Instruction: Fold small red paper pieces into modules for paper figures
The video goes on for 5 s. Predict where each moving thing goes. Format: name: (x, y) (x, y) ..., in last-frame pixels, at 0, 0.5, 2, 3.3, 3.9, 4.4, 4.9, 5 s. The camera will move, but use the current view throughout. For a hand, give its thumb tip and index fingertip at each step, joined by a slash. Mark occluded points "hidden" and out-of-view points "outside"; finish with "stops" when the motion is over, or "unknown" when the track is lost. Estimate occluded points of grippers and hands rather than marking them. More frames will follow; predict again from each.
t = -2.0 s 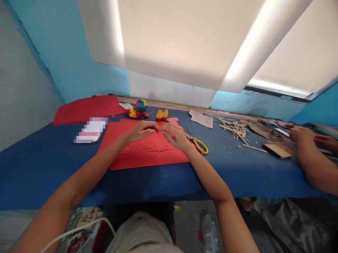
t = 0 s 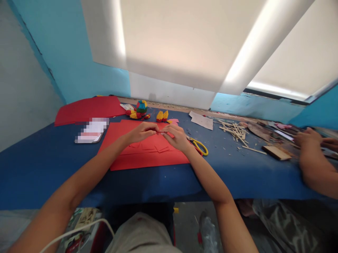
small folded red paper piece: (160, 131) (160, 131) (159, 131) (151, 136) stops
small red paper rectangle: (162, 147) (162, 147) (162, 147) (167, 140) (158, 129) stops
left hand: (156, 131)/(157, 135) (156, 131)/(157, 134) (158, 134)/(156, 132) (152, 127)/(154, 126) (157, 127)/(156, 130) (158, 131)/(157, 131) stops
right hand: (162, 133)/(161, 134) (162, 133)/(160, 134) (161, 131)/(162, 133) (164, 143)/(163, 142) (162, 135)/(159, 134) (160, 129)/(161, 127) (160, 129)/(162, 130) (160, 128)/(162, 130)

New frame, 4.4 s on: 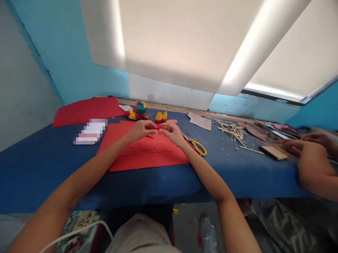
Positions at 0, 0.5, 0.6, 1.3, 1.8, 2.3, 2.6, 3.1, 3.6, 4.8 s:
left hand: (157, 132)/(156, 131) (157, 131)/(157, 132) (157, 132)/(157, 133) (159, 132)/(157, 136) (158, 124)/(156, 127) (158, 127)/(156, 130) (156, 129)/(156, 132) (159, 131)/(158, 133) (157, 127)/(156, 128) (159, 132)/(154, 136)
right hand: (159, 130)/(160, 127) (159, 129)/(161, 131) (159, 129)/(161, 131) (160, 127)/(162, 130) (162, 130)/(159, 127) (159, 134)/(156, 134) (160, 132)/(158, 134) (160, 131)/(160, 134) (160, 127)/(160, 129) (156, 137)/(156, 133)

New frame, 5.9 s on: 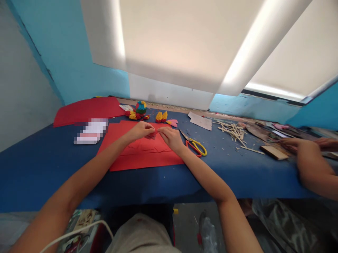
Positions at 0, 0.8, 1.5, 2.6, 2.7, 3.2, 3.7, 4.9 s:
left hand: (156, 132)/(156, 135) (155, 130)/(155, 133) (158, 136)/(158, 141) (157, 132)/(156, 136) (156, 131)/(156, 135) stops
right hand: (160, 132)/(156, 133) (159, 130)/(158, 126) (160, 131)/(158, 124) (158, 129)/(161, 128) (158, 129)/(162, 125) (160, 131)/(158, 130) (163, 131)/(161, 130) (159, 132)/(161, 127)

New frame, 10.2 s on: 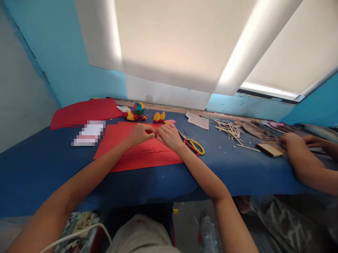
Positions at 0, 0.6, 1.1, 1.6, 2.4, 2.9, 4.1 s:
small red paper rectangle: (156, 134) (157, 130) (155, 126) (157, 125) (157, 130) (156, 131) (155, 133)
left hand: (154, 133)/(154, 136) (155, 130)/(156, 132) (153, 124)/(154, 126) (152, 124)/(154, 128) (155, 130)/(154, 138) (156, 134)/(153, 140) (155, 134)/(155, 136)
right hand: (155, 133)/(157, 135) (157, 130)/(156, 130) (156, 132)/(152, 126) (159, 127)/(159, 127) (157, 130)/(158, 132) (156, 130)/(156, 133) (156, 132)/(154, 134)

